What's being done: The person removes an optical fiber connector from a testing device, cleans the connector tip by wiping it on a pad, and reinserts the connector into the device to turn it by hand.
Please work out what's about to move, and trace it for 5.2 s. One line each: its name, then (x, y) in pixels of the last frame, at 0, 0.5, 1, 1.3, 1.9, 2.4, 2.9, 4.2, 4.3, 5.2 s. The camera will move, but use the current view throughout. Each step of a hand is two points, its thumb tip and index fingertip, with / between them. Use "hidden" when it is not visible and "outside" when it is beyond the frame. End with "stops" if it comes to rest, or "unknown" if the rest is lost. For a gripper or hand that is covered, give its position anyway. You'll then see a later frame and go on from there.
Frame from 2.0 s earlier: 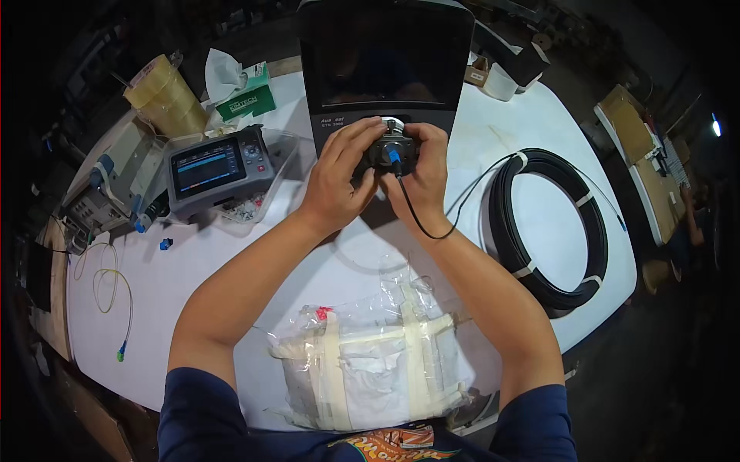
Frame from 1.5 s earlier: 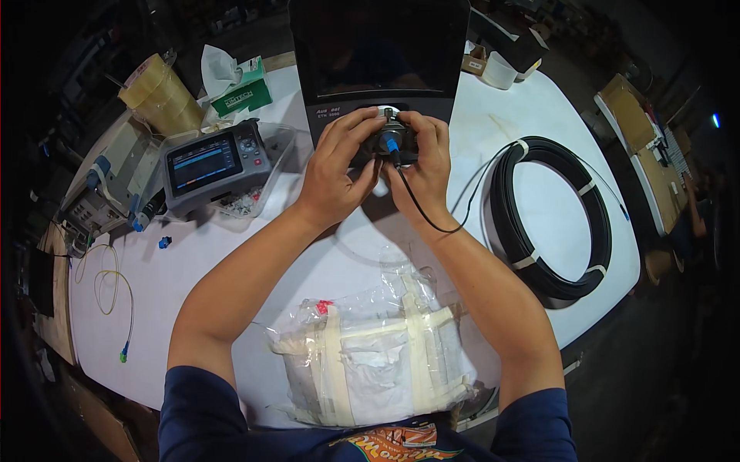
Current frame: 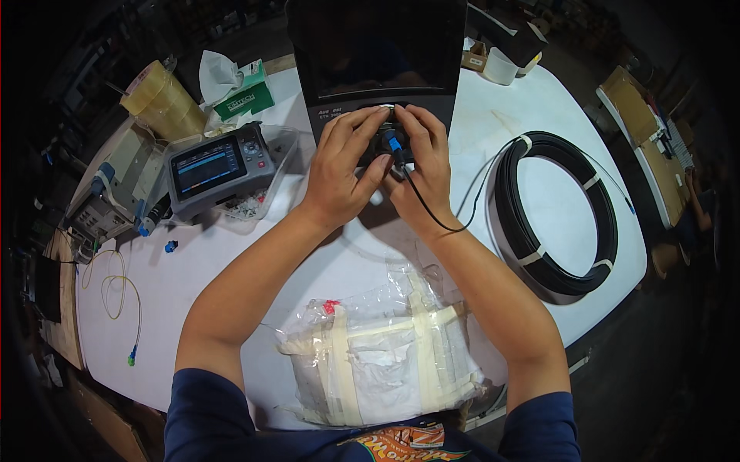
right hand: (382, 161)/(399, 110) (388, 162)/(400, 112) (388, 161)/(402, 115) (419, 140)/(421, 124) (423, 129)/(415, 144) (421, 129)/(416, 139) (420, 126)/(415, 142) (422, 126)/(417, 143) (422, 127)/(416, 140) (422, 131)/(418, 137)

